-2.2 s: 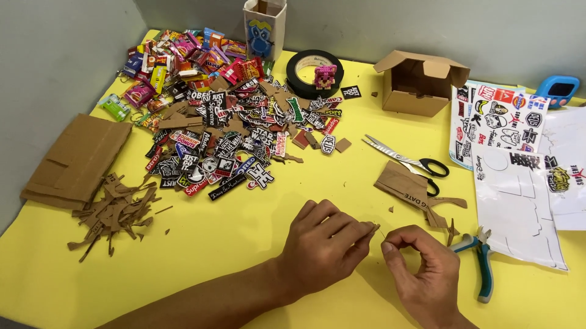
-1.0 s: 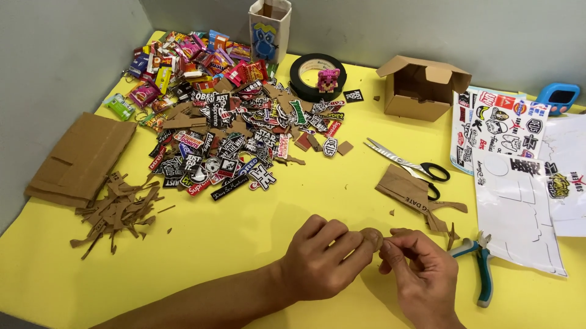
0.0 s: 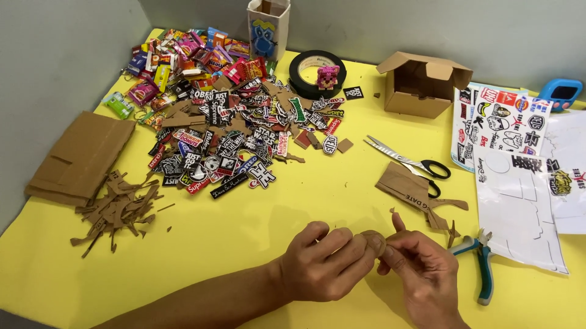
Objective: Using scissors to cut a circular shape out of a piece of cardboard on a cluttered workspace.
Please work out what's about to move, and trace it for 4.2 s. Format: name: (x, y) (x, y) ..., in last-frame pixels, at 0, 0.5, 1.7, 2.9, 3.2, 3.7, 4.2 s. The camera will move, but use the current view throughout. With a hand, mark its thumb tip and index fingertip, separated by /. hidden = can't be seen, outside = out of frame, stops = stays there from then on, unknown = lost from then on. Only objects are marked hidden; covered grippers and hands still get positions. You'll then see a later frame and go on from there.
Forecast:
left hand: (379, 240)/(360, 254) (373, 239)/(368, 247) (382, 256)/(357, 256) (379, 248)/(365, 255) stops

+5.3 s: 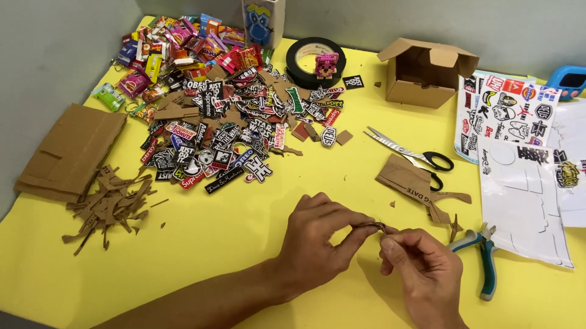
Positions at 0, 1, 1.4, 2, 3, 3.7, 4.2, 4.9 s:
round cardboard cutout with black sticker: (375, 226) (369, 233) (371, 234) (376, 236) stops
thin metal needle: hidden hidden hidden (387, 236) (383, 233) (382, 225) (378, 226) (381, 230)
left hand: (374, 225)/(371, 224) (374, 231)/(374, 230) (372, 231)/(375, 232) (373, 231)/(377, 235) (369, 231)/(373, 235) (371, 231)/(374, 234) (371, 233)/(378, 237) (371, 235)/(375, 239)
right hand: (386, 244)/(384, 249) (380, 241)/(390, 242) (388, 235)/(393, 241) (388, 238)/(395, 245) (383, 238)/(389, 245) (382, 238)/(387, 246) (393, 237)/(392, 249) (391, 239)/(392, 250)

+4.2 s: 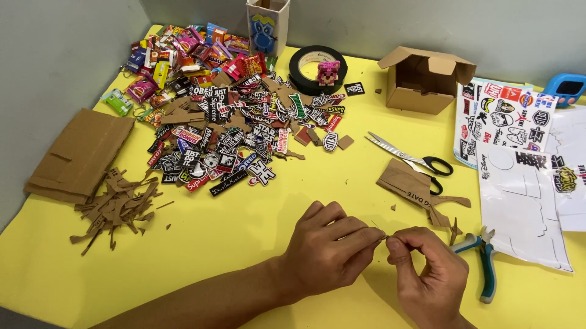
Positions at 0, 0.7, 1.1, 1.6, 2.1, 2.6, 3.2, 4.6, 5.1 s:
left hand: (372, 233)/(379, 237) (372, 236)/(375, 240) (373, 234)/(376, 238) (374, 236)/(376, 240) (374, 236)/(375, 239) (374, 233)/(376, 235) (375, 233)/(380, 236) (381, 224)/(356, 249) (376, 232)/(356, 248)
right hand: (394, 238)/(392, 250) (391, 240)/(392, 251) (383, 240)/(388, 250) (392, 240)/(392, 251) (386, 239)/(392, 251) (386, 239)/(389, 249) (393, 238)/(392, 247) (382, 242)/(386, 244) (383, 243)/(383, 237)

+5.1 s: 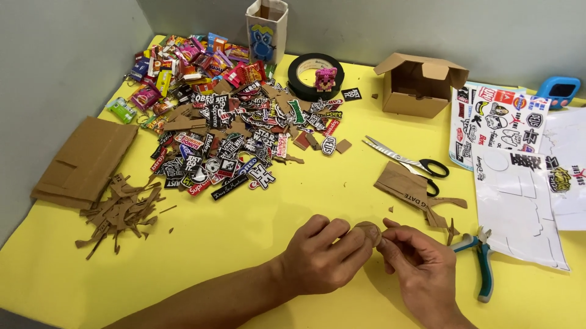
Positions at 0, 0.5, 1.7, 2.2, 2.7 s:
round cardboard cutout with black sticker: (368, 233) (368, 235) (375, 235) (377, 234) (359, 200)
left hand: (371, 233)/(353, 249) (368, 237)/(366, 237) (372, 239)/(370, 235) (379, 237)/(373, 234) (361, 202)/(358, 200)
right hand: (380, 244)/(380, 239) (379, 239)/(378, 241) (378, 233)/(376, 237) (380, 236)/(377, 238) (391, 236)/(390, 238)

